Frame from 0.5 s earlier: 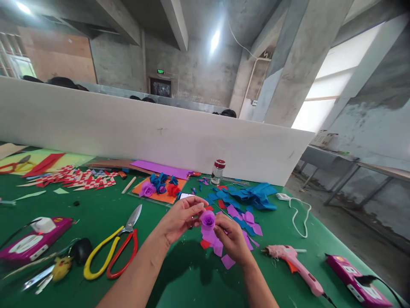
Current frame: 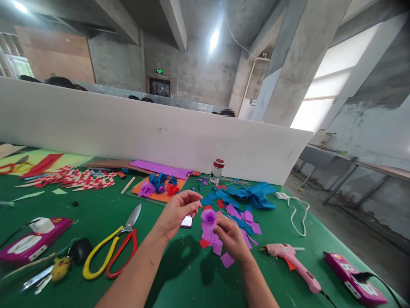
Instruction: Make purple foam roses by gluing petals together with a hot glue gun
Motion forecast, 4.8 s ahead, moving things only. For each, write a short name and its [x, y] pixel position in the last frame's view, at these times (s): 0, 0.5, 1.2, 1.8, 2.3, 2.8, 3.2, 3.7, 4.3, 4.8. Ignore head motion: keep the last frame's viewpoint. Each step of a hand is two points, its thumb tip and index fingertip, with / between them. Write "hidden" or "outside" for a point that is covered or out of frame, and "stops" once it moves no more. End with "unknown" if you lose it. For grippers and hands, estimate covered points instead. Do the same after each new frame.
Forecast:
purple foam rose: [209, 218] [220, 211] [218, 220] [216, 224] [212, 222] [209, 220] [207, 219] [214, 215] [225, 200] [214, 210]
left hand: [201, 203]/[202, 199] [209, 204]/[209, 212] [213, 213]/[208, 219] [209, 208]/[207, 222] [207, 207]/[204, 212] [209, 209]/[202, 218] [208, 208]/[201, 214] [206, 204]/[202, 209] [215, 207]/[213, 209] [209, 203]/[206, 209]
right hand: [211, 224]/[208, 230] [223, 214]/[216, 215] [222, 219]/[213, 217] [217, 221]/[210, 225] [213, 223]/[211, 234] [210, 224]/[206, 230] [210, 224]/[207, 231] [213, 224]/[211, 234] [219, 209]/[216, 214] [212, 216]/[207, 218]

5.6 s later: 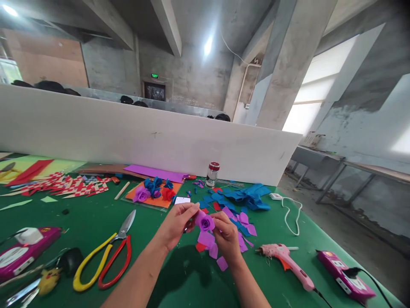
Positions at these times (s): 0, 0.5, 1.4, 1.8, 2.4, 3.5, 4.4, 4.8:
purple foam rose: [205, 222] [202, 223] [208, 215] [223, 208] [218, 205] [220, 206] [201, 223] [198, 225]
left hand: [200, 204]/[199, 219] [206, 213]/[203, 218] [202, 203]/[210, 216] [207, 210]/[208, 218] [216, 218]/[214, 217] [218, 221]/[215, 225] [201, 206]/[204, 219] [203, 214]/[203, 221]
right hand: [210, 223]/[203, 227] [209, 223]/[201, 226] [211, 220]/[205, 224] [216, 216]/[213, 215] [213, 216]/[209, 219] [216, 217]/[216, 224] [206, 227]/[201, 229] [203, 231]/[199, 232]

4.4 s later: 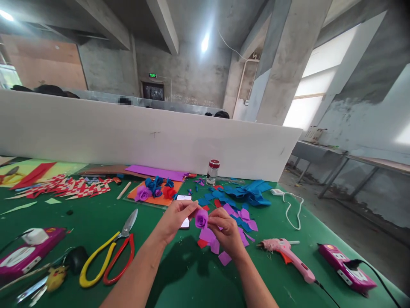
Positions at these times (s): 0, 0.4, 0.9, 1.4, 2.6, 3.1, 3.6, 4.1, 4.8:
purple foam rose: [201, 219] [198, 222] [198, 221] [205, 214] [211, 213] [219, 203] [214, 207] [218, 205] [205, 210]
left hand: [201, 203]/[204, 216] [202, 211]/[203, 217] [202, 211]/[202, 220] [176, 188]/[178, 188] [197, 192]/[198, 194] [201, 201]/[202, 204] [209, 206]/[208, 210] [205, 202]/[202, 204] [211, 220]/[211, 216]
right hand: [206, 223]/[202, 225] [203, 227]/[199, 228] [203, 227]/[199, 228] [206, 224]/[204, 224] [210, 219]/[206, 217] [213, 215]/[213, 219] [211, 215]/[208, 216] [215, 212]/[211, 211] [208, 218]/[208, 222]

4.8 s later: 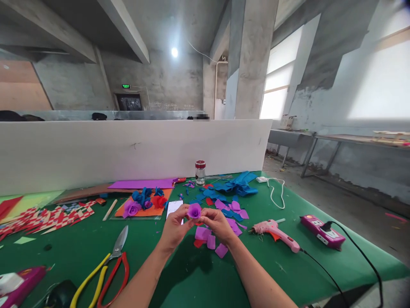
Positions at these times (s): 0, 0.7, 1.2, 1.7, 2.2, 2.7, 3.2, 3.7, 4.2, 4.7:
purple foam rose: [194, 211] [198, 218] [201, 217] [198, 222] [192, 221] [190, 213] [192, 211] stops
left hand: [200, 219]/[201, 215] [193, 218]/[195, 218] [192, 219]/[195, 222] [193, 221]/[196, 224] [192, 219]/[196, 219] [192, 216]/[193, 215] [194, 215]/[194, 214] stops
right hand: [198, 218]/[199, 222] [203, 209]/[206, 213] [204, 222]/[193, 220] [201, 221]/[196, 220] [219, 220]/[219, 216] [219, 219]/[217, 226] [241, 222]/[239, 232] [242, 206]/[239, 209] [227, 200]/[227, 202] [210, 231]/[211, 232]

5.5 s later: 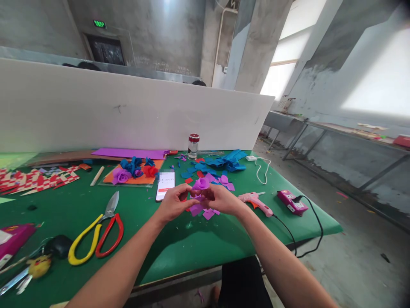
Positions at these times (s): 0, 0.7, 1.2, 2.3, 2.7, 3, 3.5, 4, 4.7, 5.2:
purple foam rose: [202, 184] [192, 177] [203, 188] [205, 199] stops
purple foam petal: [195, 198] [192, 200] [197, 201] [199, 216] stops
pink hot glue gun: [254, 200] [254, 200] [254, 200] [253, 200] [259, 196] [237, 210] [221, 216] [216, 217] stops
left hand: [198, 200]/[196, 195] [192, 190]/[188, 191] [197, 199]/[198, 199] [197, 209]/[198, 211] [196, 209]/[197, 211] [196, 210]/[197, 213] stops
right hand: [203, 204]/[197, 198] [193, 196]/[195, 197] [198, 202]/[198, 199] [260, 206]/[261, 208] [266, 205]/[267, 205] [239, 220]/[237, 214] [224, 226]/[219, 218] [221, 225]/[215, 218] [220, 227]/[215, 222] [220, 226]/[215, 223]

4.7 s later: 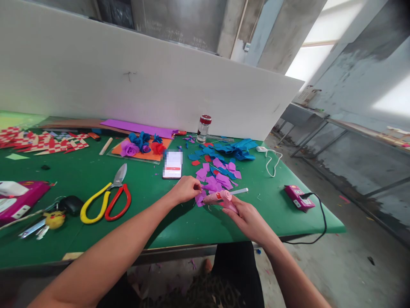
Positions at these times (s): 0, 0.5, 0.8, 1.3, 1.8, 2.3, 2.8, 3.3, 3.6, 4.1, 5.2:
right hand: [225, 209]/[219, 204] [225, 209]/[219, 205] [226, 208]/[219, 206] [226, 207]/[221, 204] [228, 207]/[223, 201] [229, 206]/[224, 203] [230, 206]/[227, 202] [228, 207]/[223, 202] [229, 206]/[225, 205] [231, 205]/[229, 203] [227, 207]/[223, 204]

